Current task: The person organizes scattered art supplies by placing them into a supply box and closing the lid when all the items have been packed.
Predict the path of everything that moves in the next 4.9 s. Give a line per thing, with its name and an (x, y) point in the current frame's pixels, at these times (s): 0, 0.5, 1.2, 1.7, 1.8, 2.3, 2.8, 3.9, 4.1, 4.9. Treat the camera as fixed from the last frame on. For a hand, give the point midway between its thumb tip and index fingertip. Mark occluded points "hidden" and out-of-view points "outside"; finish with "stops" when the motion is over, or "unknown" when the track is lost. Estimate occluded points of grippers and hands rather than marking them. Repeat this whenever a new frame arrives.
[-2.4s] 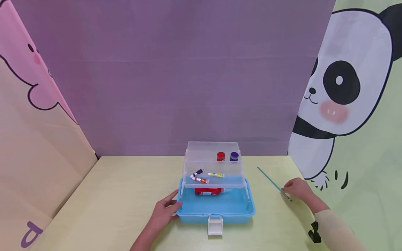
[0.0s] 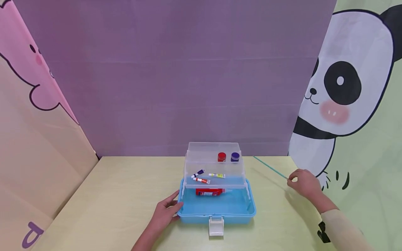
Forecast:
teal paintbrush: (273, 169) (267, 157) (244, 145) (232, 145) (229, 145) (217, 145) (214, 146) stops
left hand: (176, 193) (176, 193) (176, 194) (176, 194) (176, 194) (176, 194) (176, 194) (177, 194) (177, 194) (168, 176)
right hand: (280, 179) (276, 167) (255, 152) (242, 149) (239, 149) (229, 148) (224, 148) (233, 145) (239, 150) (241, 159)

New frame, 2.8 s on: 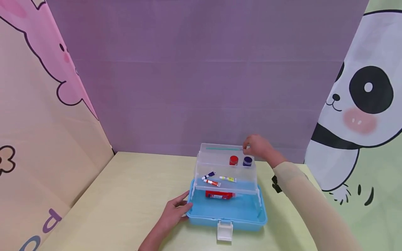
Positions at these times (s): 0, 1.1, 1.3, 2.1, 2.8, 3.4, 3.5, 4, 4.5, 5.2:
left hand: (186, 194) (186, 194) (186, 194) (179, 175) (185, 154) (189, 153) (189, 153) (188, 151) stops
right hand: (236, 151) (246, 149) (252, 154) (253, 163) (250, 160) (248, 161) (248, 161) (246, 157) (247, 155) (248, 154)

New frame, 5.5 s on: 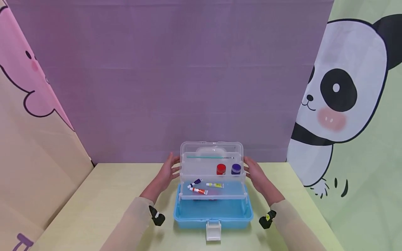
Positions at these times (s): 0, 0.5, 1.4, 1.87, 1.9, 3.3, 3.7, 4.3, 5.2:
left hand: (173, 154) (172, 154) (171, 156) (174, 157) (174, 158) (177, 166) (176, 170) (177, 178) (177, 191)
right hand: (236, 157) (238, 156) (239, 160) (239, 160) (239, 160) (239, 168) (240, 173) (240, 181) (239, 194)

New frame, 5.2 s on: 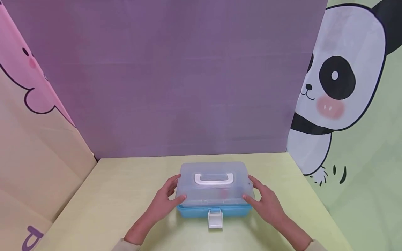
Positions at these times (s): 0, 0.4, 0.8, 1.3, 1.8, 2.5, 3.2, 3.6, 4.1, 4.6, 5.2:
left hand: (179, 183) (179, 186) (179, 188) (179, 190) (179, 189) (181, 190) (184, 191) stops
right hand: (239, 184) (239, 188) (238, 189) (237, 193) (236, 193) (236, 193) (235, 195) (235, 195) (224, 204) (215, 218) (215, 222)

